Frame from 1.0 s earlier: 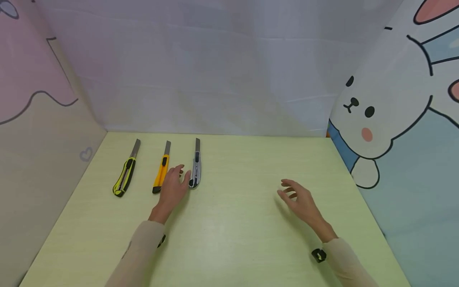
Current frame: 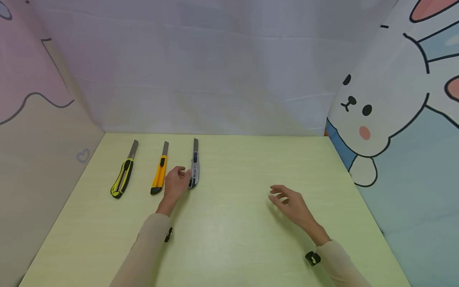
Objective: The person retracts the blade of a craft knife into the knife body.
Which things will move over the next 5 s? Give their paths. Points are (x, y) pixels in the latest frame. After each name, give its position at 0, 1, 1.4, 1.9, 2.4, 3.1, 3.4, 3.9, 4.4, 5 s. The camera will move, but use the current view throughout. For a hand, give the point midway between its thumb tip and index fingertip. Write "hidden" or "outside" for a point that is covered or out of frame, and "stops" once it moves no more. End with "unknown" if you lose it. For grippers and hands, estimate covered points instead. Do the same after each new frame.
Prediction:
silver craft knife: (195, 168) (195, 168) (195, 167) (196, 168) (197, 167) (197, 168) (198, 169) (199, 170) (201, 171) (207, 172)
left hand: (186, 169) (191, 168) (192, 168) (193, 169) (195, 169) (195, 169) (194, 168) (195, 169) (198, 171) (205, 172)
right hand: (269, 193) (262, 198) (261, 200) (260, 200) (258, 201) (258, 201) (258, 200) (259, 199) (260, 195) (259, 190)

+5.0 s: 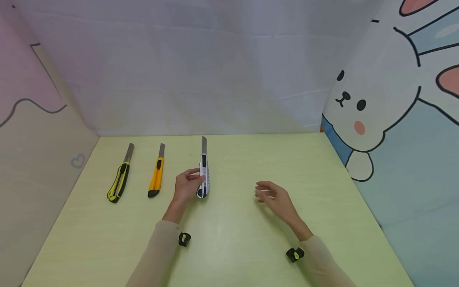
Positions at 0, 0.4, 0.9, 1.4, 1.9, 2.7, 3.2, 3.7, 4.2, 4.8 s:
silver craft knife: (204, 173) (208, 175) (213, 178) (217, 182) (221, 184) (227, 187) (231, 188) (235, 189) stops
left hand: (201, 173) (205, 175) (211, 179) (214, 183) (220, 185) (225, 187) (229, 189) (232, 190) stops
right hand: (256, 189) (253, 187) (251, 185) (248, 183) (245, 181) (238, 179) (236, 178) stops

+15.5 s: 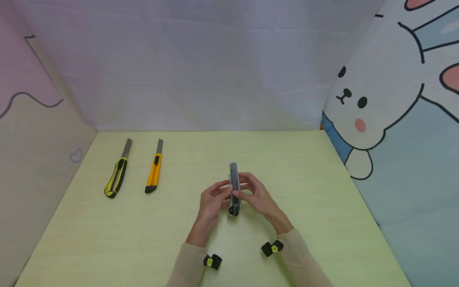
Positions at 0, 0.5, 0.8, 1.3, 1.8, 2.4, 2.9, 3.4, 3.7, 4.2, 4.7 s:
silver craft knife: (235, 190) (234, 190) (234, 190) (236, 189) (238, 189) (246, 188) (251, 189) (256, 189) (259, 190) (261, 192) (262, 193)
left hand: (230, 184) (229, 184) (229, 184) (231, 183) (235, 182) (242, 182) (248, 183) (253, 184) (256, 185) (258, 188) (259, 188)
right hand: (232, 184) (231, 185) (231, 185) (234, 183) (238, 183) (246, 182) (252, 182) (257, 182) (260, 184) (262, 185) (263, 186)

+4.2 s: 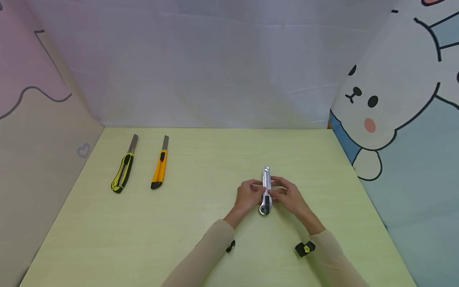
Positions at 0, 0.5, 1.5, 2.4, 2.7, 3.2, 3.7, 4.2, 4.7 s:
left hand: (264, 187) (264, 187) (264, 188) (261, 186) (254, 184) (243, 181) (232, 177) (221, 174) (212, 172)

